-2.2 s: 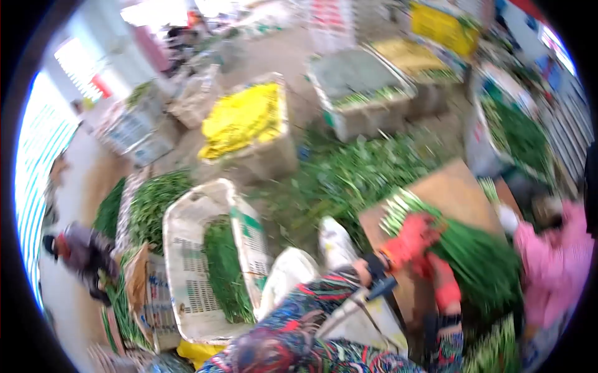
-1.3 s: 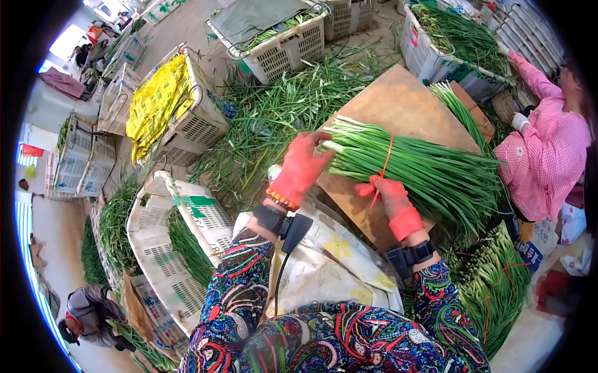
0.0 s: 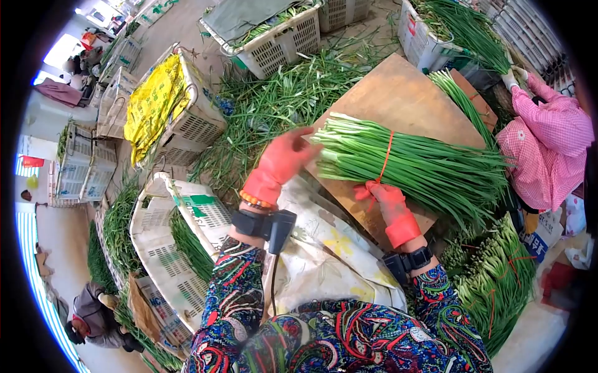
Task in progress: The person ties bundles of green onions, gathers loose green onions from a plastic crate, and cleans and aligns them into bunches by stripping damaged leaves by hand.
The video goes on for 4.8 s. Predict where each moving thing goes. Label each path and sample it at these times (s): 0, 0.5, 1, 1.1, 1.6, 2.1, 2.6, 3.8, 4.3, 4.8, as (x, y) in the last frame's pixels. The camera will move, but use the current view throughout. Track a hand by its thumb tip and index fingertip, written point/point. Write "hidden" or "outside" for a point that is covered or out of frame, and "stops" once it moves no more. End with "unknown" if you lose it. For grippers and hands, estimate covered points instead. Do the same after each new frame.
tied bundle of green onions: (409, 162) (410, 160) (410, 160) (411, 159) (409, 160) (408, 160) (414, 187) (403, 154) (407, 142) (412, 135)
red tying string: (387, 157) (387, 154) (387, 153) (388, 152) (388, 153) (388, 154) hidden (380, 163) (374, 156) (383, 157)
left hand: (317, 147)/(314, 137) (319, 148)/(318, 137) (335, 157)/(347, 146) (336, 157)/(345, 149) (283, 122)/(287, 119) (296, 109)/(283, 73) (414, 187)/(396, 173) (356, 162)/(361, 151) (353, 149)/(352, 147) (371, 159)/(371, 126)
right hand: (370, 183)/(360, 194) (371, 180)/(361, 191) (371, 177)/(362, 186) (372, 175)/(363, 185) (374, 176)/(364, 184) (372, 181)/(362, 189) (366, 204)/(361, 188) (389, 192)/(386, 204) (407, 171)/(395, 177) (415, 155)/(403, 156)

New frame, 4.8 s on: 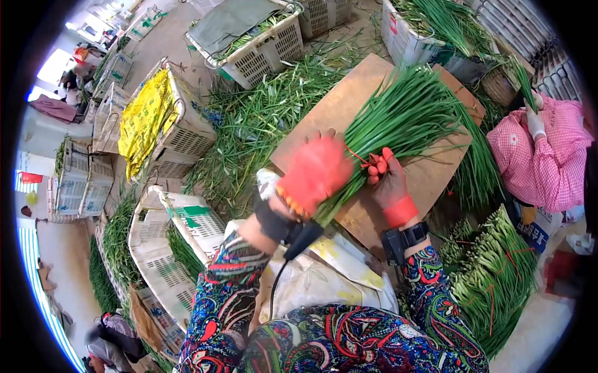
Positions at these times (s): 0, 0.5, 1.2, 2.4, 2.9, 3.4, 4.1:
tied bundle of green onions: (385, 132) (386, 133) (376, 128) (360, 143) (219, 195) (181, 371) outside
red tying string: (358, 158) hidden hidden (350, 183) (230, 256) outside outside
left hand: (344, 160)/(342, 128) (344, 139)/(341, 122) (345, 163)/(332, 124) (341, 172)/(332, 166) (182, 246)/(207, 212) outside outside
right hand: (392, 152)/(379, 155) (333, 118)/(331, 137) (345, 165)/(339, 169) (350, 191)/(345, 174) (248, 269)/(234, 234) outside (260, 363)/(260, 355)

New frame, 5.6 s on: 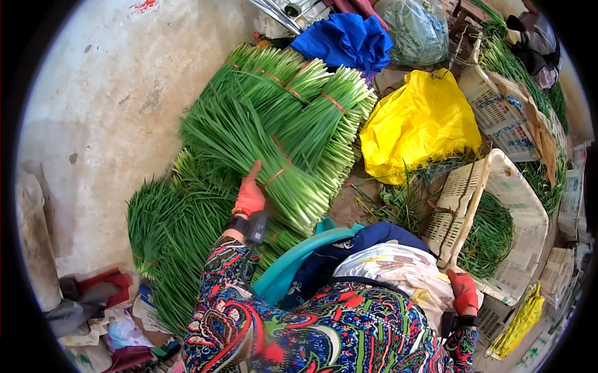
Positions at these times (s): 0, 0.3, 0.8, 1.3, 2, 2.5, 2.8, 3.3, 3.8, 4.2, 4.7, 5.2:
tied bundle of green onions: (257, 154) (252, 119) (228, 128) (229, 155) (229, 155) hidden hidden hidden hidden hidden hidden hidden
red tying string: (277, 173) (267, 166) hidden hidden hidden hidden hidden hidden hidden hidden hidden hidden
left hand: (256, 163)/(262, 160) (254, 146)/(239, 129) (194, 160)/(179, 126) (176, 163)/(162, 140) (456, 357)/(497, 351) unknown
right hand: (451, 272)/(452, 280) (452, 273)/(453, 282) (454, 275)/(454, 284) (451, 276)/(454, 286) (470, 288)/(473, 284) (475, 348)/(474, 343) (458, 366)/(457, 361) outside outside outside/(307, 371) outside outside

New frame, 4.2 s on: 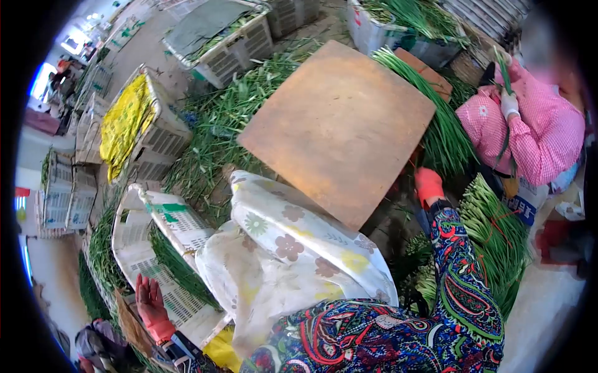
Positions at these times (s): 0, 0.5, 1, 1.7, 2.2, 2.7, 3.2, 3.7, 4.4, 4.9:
red tying string: (414, 164) (435, 131) (340, 160) (346, 114) (320, 125) stops
left hand: (139, 286)/(138, 275) (153, 281)/(152, 271) (165, 323)/(163, 314) (167, 315)/(165, 307) (176, 338)/(172, 330) (183, 350)/(179, 342) (175, 315)/(176, 310) (216, 295)/(215, 300) (216, 291)/(218, 293) (230, 280)/(220, 288)
right hand: (417, 179)/(419, 183) (447, 131)/(440, 122) (350, 101)/(348, 98) (313, 160)/(311, 173) (276, 191)/(279, 201) (189, 256)/(187, 235) (158, 248)/(169, 229) (166, 238)/(167, 227) stops

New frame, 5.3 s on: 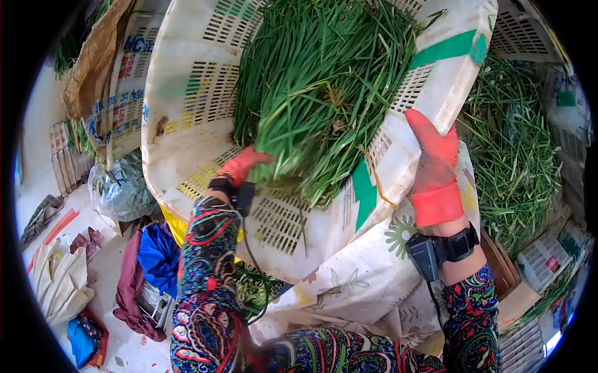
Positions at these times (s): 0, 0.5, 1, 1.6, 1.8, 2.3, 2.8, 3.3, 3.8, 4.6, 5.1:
loose bunch of green onions: (294, 121) (285, 119) (282, 134) (281, 305) outside outside (416, 338) (448, 218) (475, 239) outside (373, 303)
left hand: (271, 159)/(271, 150) (258, 161)/(260, 157) (256, 180)/(269, 178) outside/(271, 354) outside outside (473, 348)/(492, 298) (487, 188)/(474, 189) (484, 277)/(495, 238) outside (285, 344)/(287, 326)
right hand: (411, 113)/(427, 91) (409, 113)/(446, 83) (310, 152)/(273, 168) (295, 327)/(279, 316) outside outside (492, 303)/(482, 284) (494, 170)/(479, 167) (514, 198)/(498, 187) (537, 353)/(540, 349) unknown

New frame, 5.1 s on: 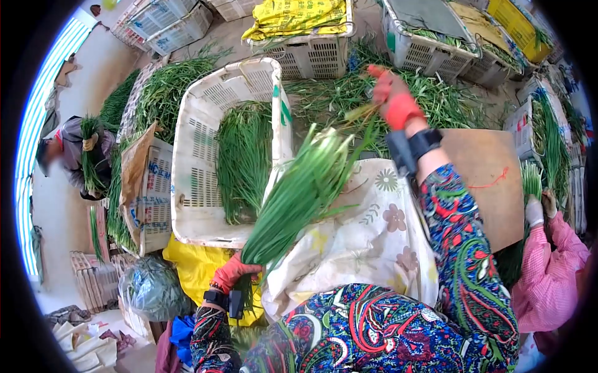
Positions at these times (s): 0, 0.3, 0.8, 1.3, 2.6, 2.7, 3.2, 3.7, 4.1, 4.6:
left hand: (262, 269)/(261, 258) (269, 271)/(268, 262) (268, 274)/(267, 268) (269, 273)/(270, 264) (270, 273)/(269, 266) (271, 272)/(270, 267) (269, 274)/(269, 265) (268, 273)/(269, 266) stops
right hand: (381, 72)/(370, 68) (429, 58)/(417, 55) (325, 166)/(334, 167) (396, 102)/(406, 83) (430, 43)/(421, 42) (385, 66)/(379, 69) (351, 80)/(345, 85) (347, 118)/(339, 124) (344, 108)/(341, 115) (328, 181)/(322, 176)

